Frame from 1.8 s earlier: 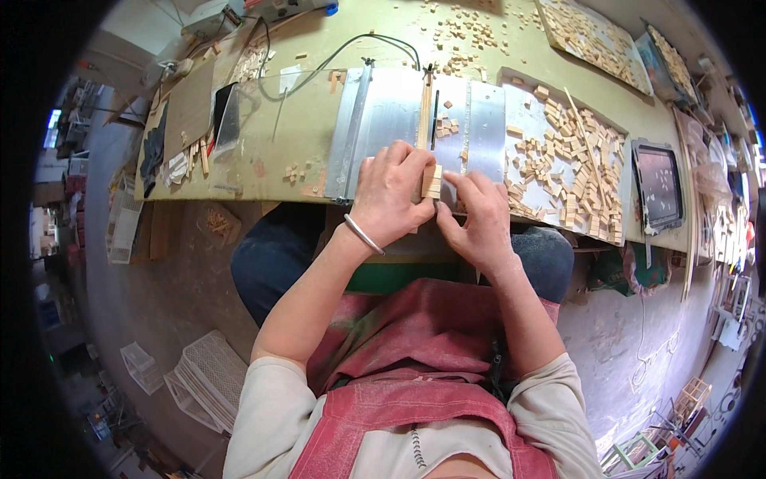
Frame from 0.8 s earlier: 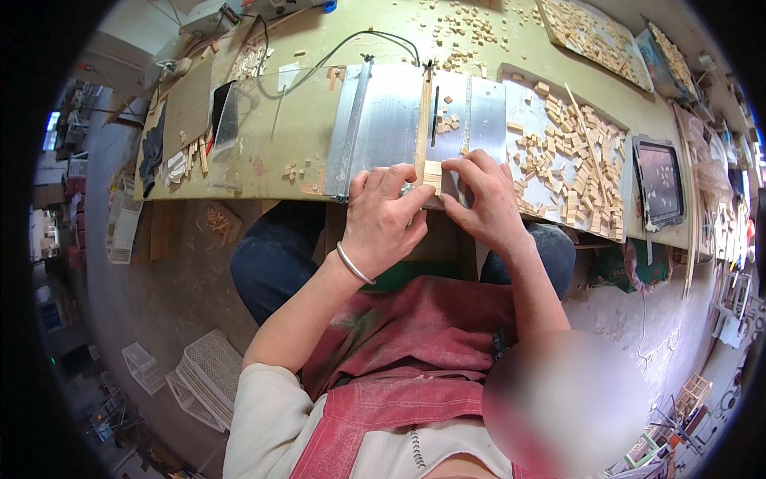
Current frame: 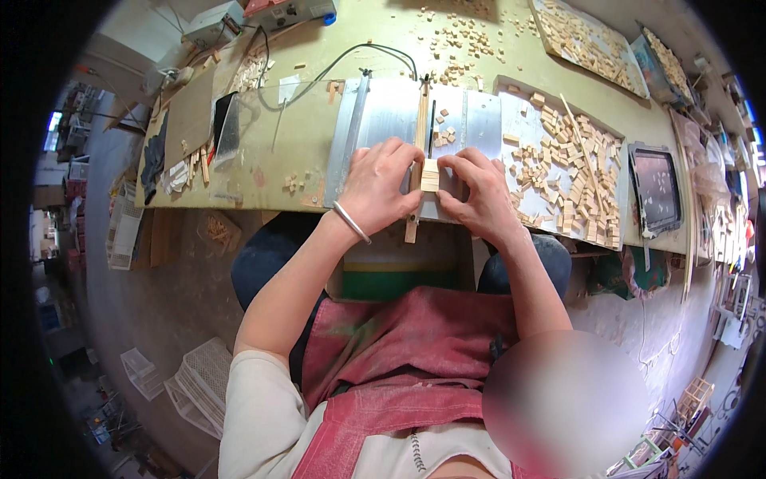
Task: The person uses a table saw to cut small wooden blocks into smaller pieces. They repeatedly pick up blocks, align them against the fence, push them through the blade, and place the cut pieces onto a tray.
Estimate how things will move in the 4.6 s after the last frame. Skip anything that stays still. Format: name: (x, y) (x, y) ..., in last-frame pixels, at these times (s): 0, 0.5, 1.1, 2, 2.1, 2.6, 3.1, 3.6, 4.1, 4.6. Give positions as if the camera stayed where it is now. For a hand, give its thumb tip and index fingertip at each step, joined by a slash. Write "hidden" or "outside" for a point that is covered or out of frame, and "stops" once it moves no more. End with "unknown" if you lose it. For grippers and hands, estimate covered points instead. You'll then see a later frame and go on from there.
row of small wooden blocks: (430, 175) (431, 160) (434, 141) (435, 165) (435, 165) (425, 175) (427, 163) (429, 148) (429, 139) (428, 135)
left hand: (412, 189)/(417, 160) (416, 172)/(417, 146) (418, 155)/(419, 129) (414, 198)/(414, 172) (416, 193)/(417, 175) (418, 187)/(418, 156) (418, 178)/(418, 152) (419, 160)/(419, 135) (420, 152)/(419, 126) (420, 151)/(420, 124)
right hand: (443, 195)/(443, 166) (443, 180)/(443, 152) (446, 159)/(444, 133) (445, 182)/(448, 151) (445, 184)/(448, 153) (435, 192)/(435, 160) (478, 185)/(493, 148) (528, 172)/(547, 151) stops

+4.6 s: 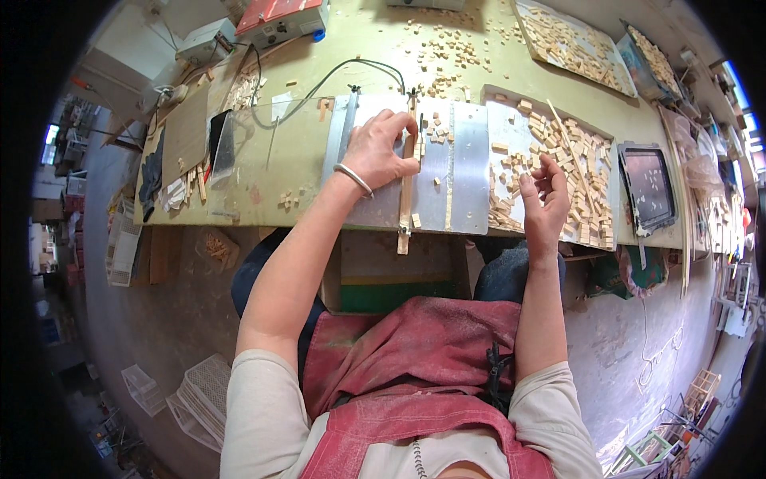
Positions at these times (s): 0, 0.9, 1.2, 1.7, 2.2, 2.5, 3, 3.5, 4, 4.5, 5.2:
left hand: (410, 163)/(409, 137) (338, 277)/(334, 274) (298, 222)/(290, 210) (284, 220)/(274, 207) (280, 223)/(264, 210) stops
right hand: (521, 177)/(538, 156) (505, 181)/(511, 164) (516, 178)/(520, 163) (581, 200)/(582, 195) (538, 172)/(534, 160) (535, 179)/(534, 170) (539, 179)/(545, 163) (551, 176)/(553, 166) (545, 184)/(548, 182) (537, 184)/(545, 165) (539, 191)/(552, 174)

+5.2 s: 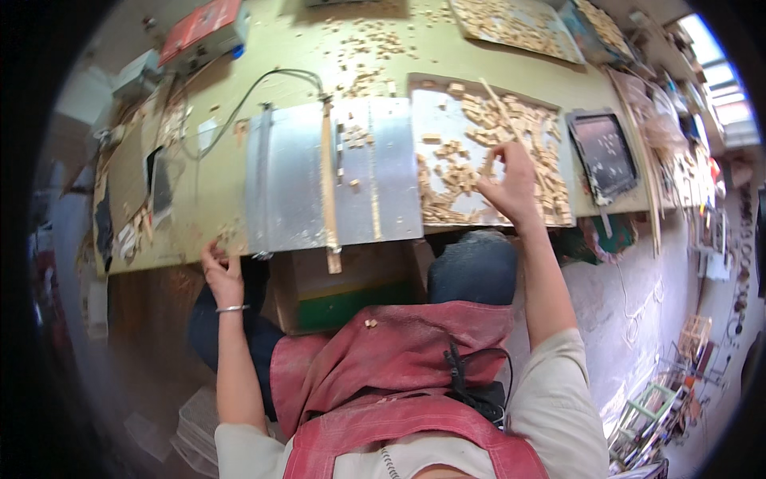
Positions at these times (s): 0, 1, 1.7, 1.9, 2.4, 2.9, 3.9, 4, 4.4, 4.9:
row of small wooden blocks: (486, 168) (347, 215) (345, 215) (345, 214) (345, 206) (346, 203) (345, 185) (345, 182) (344, 167) (345, 151)
left hand: (230, 251)/(212, 239) (342, 234)/(339, 192) (345, 231)/(341, 195) (344, 230)/(338, 194) (334, 226)/(334, 190) (339, 219)/(334, 189) (338, 201)/(333, 171) (338, 199)/(333, 171) (337, 186)/(332, 159) (337, 171)/(332, 145)
right hand: (481, 177)/(493, 157) (366, 219)/(364, 205) (364, 230)/(359, 203) (362, 232)/(357, 199) (361, 224)/(357, 195) (361, 222)/(362, 210) (359, 202)/(355, 171) (359, 199)/(356, 168) (358, 185)/(355, 154) (357, 170)/(355, 141)

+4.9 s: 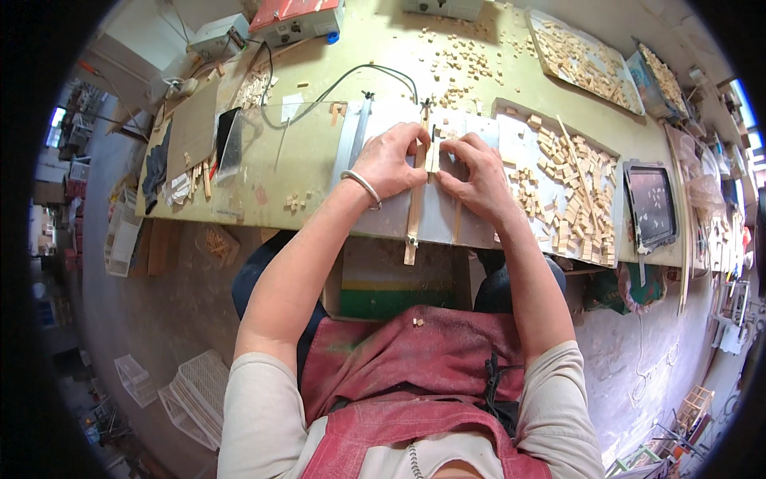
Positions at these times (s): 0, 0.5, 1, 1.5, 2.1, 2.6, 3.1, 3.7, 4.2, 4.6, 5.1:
row of small wooden blocks: (433, 156) (429, 199) (429, 200) (430, 199) (432, 202) (430, 208) (432, 211) (427, 210) stops
left hand: (422, 172)/(422, 147) (419, 211)/(417, 181) (418, 213)/(416, 183) (416, 213)/(414, 183) (417, 257)/(420, 225) (419, 249)/(414, 215) (422, 235)/(418, 196) (422, 224)/(414, 191) (425, 224)/(422, 186) (421, 225)/(422, 192) (419, 225)/(421, 192)
right hand: (441, 175)/(444, 149) (436, 217)/(441, 186) (439, 219)/(446, 181) (442, 197)/(440, 186) (442, 199)/(443, 190) (458, 221)/(455, 213) (442, 234)/(449, 222) (441, 220)/(444, 213) (435, 214)/(435, 205) (433, 216)/(432, 210) (434, 226)/(430, 217)

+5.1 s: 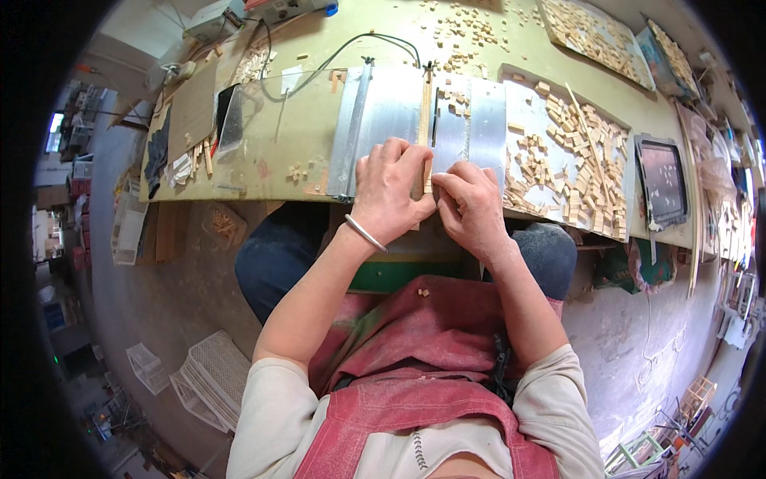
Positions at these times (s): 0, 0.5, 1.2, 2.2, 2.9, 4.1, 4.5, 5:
row of small wooden blocks: (427, 176) (427, 177) (426, 177) (428, 159) (429, 140) (430, 120) (428, 175) hidden
left hand: (424, 191)/(426, 157) (425, 193)/(426, 157) (424, 189)/(426, 157) (422, 170)/(420, 148) (423, 155)/(423, 127) (427, 139)/(423, 112) (417, 189)/(419, 159) (403, 256)/(403, 242)
right hand: (440, 192)/(436, 182) (441, 198)/(434, 171) (444, 193)/(436, 170) (440, 176)/(435, 158) (455, 166)/(462, 168) (458, 162)/(464, 166) (461, 163)/(463, 161) (456, 175)/(448, 161)

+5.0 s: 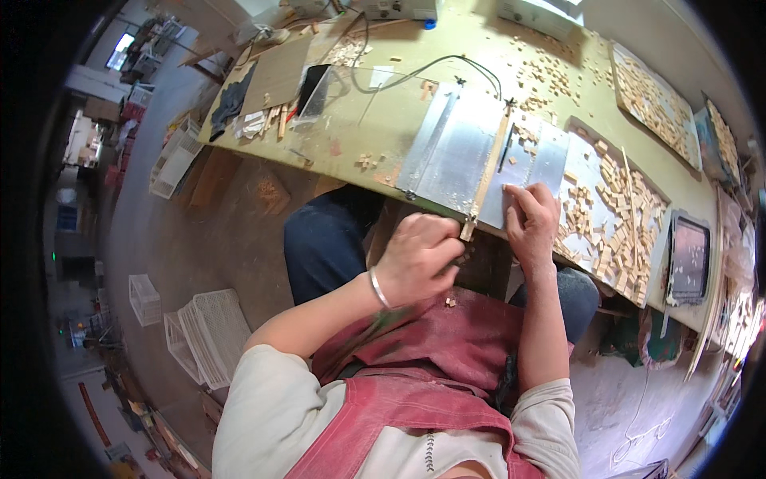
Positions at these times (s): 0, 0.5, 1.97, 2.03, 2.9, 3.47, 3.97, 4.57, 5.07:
row of small wooden blocks: hidden hidden hidden hidden (615, 241) (613, 239) (582, 226) (502, 202) (501, 202)
left hand: (447, 262)/(451, 248) (373, 169)/(367, 171) (284, 156)/(285, 147) (300, 168)/(300, 158) (304, 175)/(302, 161) (304, 176)/(302, 162) (313, 178)/(308, 164) (476, 228)/(492, 209) (479, 223)/(496, 202)
right hand: (511, 204)/(507, 189) (517, 205)/(513, 190) (499, 221)/(507, 223) (495, 229)/(504, 230) (613, 258)/(624, 246) (608, 253)/(622, 233) (579, 240)/(597, 213) (505, 223)/(521, 189) (520, 214)/(524, 189)

